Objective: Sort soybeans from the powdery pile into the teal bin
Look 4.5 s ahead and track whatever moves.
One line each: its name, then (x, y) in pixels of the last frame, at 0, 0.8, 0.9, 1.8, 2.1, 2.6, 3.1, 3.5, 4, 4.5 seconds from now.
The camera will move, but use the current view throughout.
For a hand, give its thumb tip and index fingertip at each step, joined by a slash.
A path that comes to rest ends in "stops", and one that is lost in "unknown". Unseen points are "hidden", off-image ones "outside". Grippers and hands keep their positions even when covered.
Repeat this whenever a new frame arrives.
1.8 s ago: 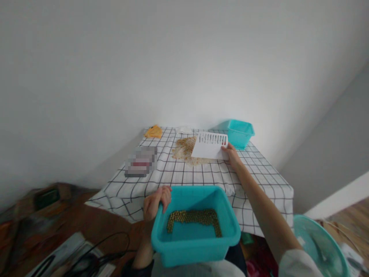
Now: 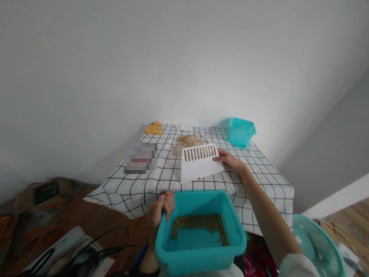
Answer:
teal plastic bin with soybeans: (199, 229) (199, 222) (199, 222) (200, 222) (199, 222) (199, 222) (200, 221) (200, 231) (197, 224) (198, 222)
white slotted plastic scraper: (201, 162) (210, 147) (209, 147) (207, 150) (209, 147) (207, 150) (207, 152) (206, 153) (213, 143) (217, 142)
left hand: (164, 194)/(166, 220) (165, 182)/(168, 207) (166, 182)/(168, 208) (168, 183)/(168, 208) (168, 183)/(168, 208) (168, 182)/(168, 208) (167, 184)/(167, 210) (167, 194)/(168, 222) (158, 188)/(161, 215) (165, 185)/(165, 212)
right hand: (214, 161)/(208, 155) (221, 148)/(220, 142) (220, 148)/(219, 142) (219, 149)/(217, 142) (220, 148)/(219, 142) (219, 150)/(217, 143) (218, 151)/(215, 145) (218, 152)/(214, 147) (224, 146)/(222, 141) (228, 143)/(227, 143)

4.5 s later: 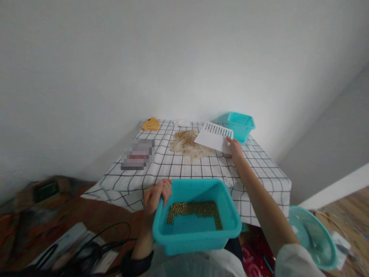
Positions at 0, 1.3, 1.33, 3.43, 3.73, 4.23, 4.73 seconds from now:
teal plastic bin with soybeans: (196, 215) (196, 196) (195, 194) hidden (192, 185) (193, 188) hidden
white slotted plastic scraper: (216, 138) (229, 128) (228, 128) (219, 139) stops
left hand: (163, 180)/(164, 207) (167, 155)/(168, 181) (167, 156)/(168, 182) unknown
right hand: (227, 138)/(226, 138) (238, 130)/(237, 130) (237, 130)/(236, 130) (222, 137)/(223, 137) stops

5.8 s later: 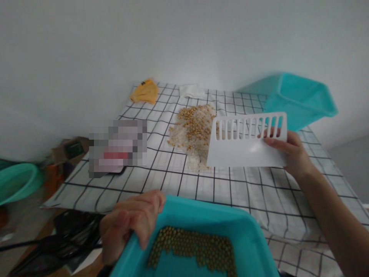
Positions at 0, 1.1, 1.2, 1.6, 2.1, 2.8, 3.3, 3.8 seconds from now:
teal plastic bin with soybeans: (195, 242) (195, 244) (197, 244) (198, 244) (201, 248) (200, 249) stops
white slotted plastic scraper: (248, 141) (247, 145) (247, 145) (245, 149) (236, 158) (229, 170) (225, 177) (230, 161)
left hand: (128, 215)/(144, 250) (131, 224)/(145, 257) (131, 223)/(145, 258) (134, 218)/(146, 254) (138, 218)/(145, 260) (143, 199)/(145, 244) (144, 197)/(146, 245) (143, 200)/(146, 248)
right hand: (262, 140)/(263, 137) (261, 142)/(258, 140) (261, 142)/(259, 140) (259, 148)/(257, 147) (253, 163)/(249, 161) (252, 166)/(239, 158) (255, 177)/(249, 172) (260, 162)/(255, 157)

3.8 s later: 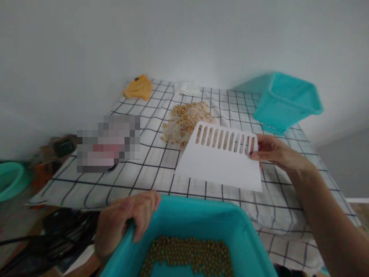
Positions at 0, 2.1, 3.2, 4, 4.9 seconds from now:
teal plastic bin with soybeans: (189, 242) (195, 273) (196, 255) (196, 256) (194, 260)
white slotted plastic scraper: (222, 157) (238, 118) (246, 115) (244, 118) (241, 120)
left hand: (133, 195)/(135, 242) (143, 193)/(141, 234) (142, 183)/(141, 226) (142, 184)/(141, 229) (142, 185)/(141, 236)
right hand: (250, 158)/(246, 153) (257, 128)/(254, 121) (262, 126)/(260, 119) (261, 126)/(259, 119) (258, 127)/(256, 120)

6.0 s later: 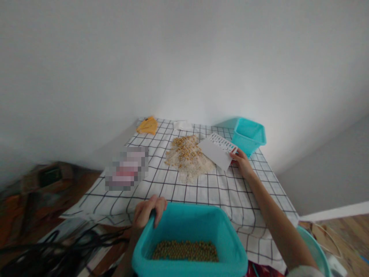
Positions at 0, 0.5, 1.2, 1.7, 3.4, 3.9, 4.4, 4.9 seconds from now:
teal plastic bin with soybeans: (189, 241) (189, 241) (190, 242) (189, 242) hidden (188, 245) (183, 253) (184, 254)
white slotted plastic scraper: (219, 150) (217, 153) (223, 153) (220, 152) (217, 156) (216, 161) stops

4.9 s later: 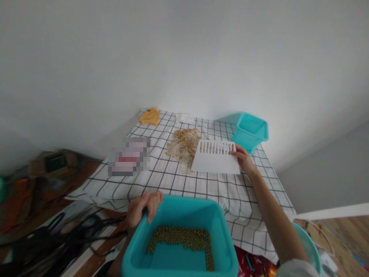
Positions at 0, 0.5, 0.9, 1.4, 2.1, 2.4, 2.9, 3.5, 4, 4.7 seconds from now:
teal plastic bin with soybeans: (181, 239) (181, 240) (181, 240) (180, 241) (180, 242) (182, 245) (181, 248) (182, 239) (183, 234) (181, 232)
white slotted plastic scraper: (217, 157) (217, 158) (217, 159) (216, 161) (216, 157) (214, 159) (212, 183) (209, 163) (218, 145) (218, 149)
left hand: (149, 191)/(148, 224) (149, 191)/(147, 224) (148, 191)/(148, 224) (148, 192)/(148, 224) (149, 192)/(148, 224) (147, 200)/(148, 232) (146, 205)/(147, 237) (145, 190)/(145, 221) (149, 183)/(149, 215) (150, 184)/(149, 214)
right hand: (231, 153)/(228, 148) (231, 154)/(228, 149) (231, 154)/(229, 150) (230, 156)/(228, 152) (230, 155)/(227, 149) (229, 156)/(226, 150) (226, 169)/(222, 166) (225, 158)/(221, 154) (232, 148)/(231, 143) (233, 149)/(231, 144)

